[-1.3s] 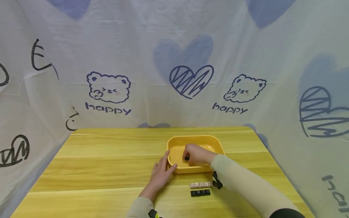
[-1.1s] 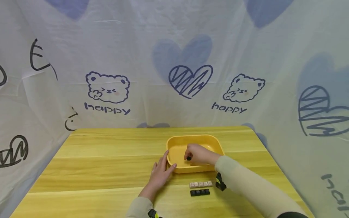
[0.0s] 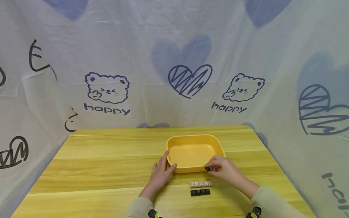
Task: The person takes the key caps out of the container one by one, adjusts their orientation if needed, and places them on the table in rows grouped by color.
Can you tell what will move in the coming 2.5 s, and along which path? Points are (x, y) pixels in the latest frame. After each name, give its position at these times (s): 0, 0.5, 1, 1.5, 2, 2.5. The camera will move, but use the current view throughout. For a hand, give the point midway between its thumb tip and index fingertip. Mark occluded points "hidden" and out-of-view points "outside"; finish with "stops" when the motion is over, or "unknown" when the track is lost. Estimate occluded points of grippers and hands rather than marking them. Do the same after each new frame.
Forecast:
black key cap: (208, 169) (213, 182) (214, 189) stops
right hand: (204, 167) (210, 179) (210, 185) (208, 187) unknown

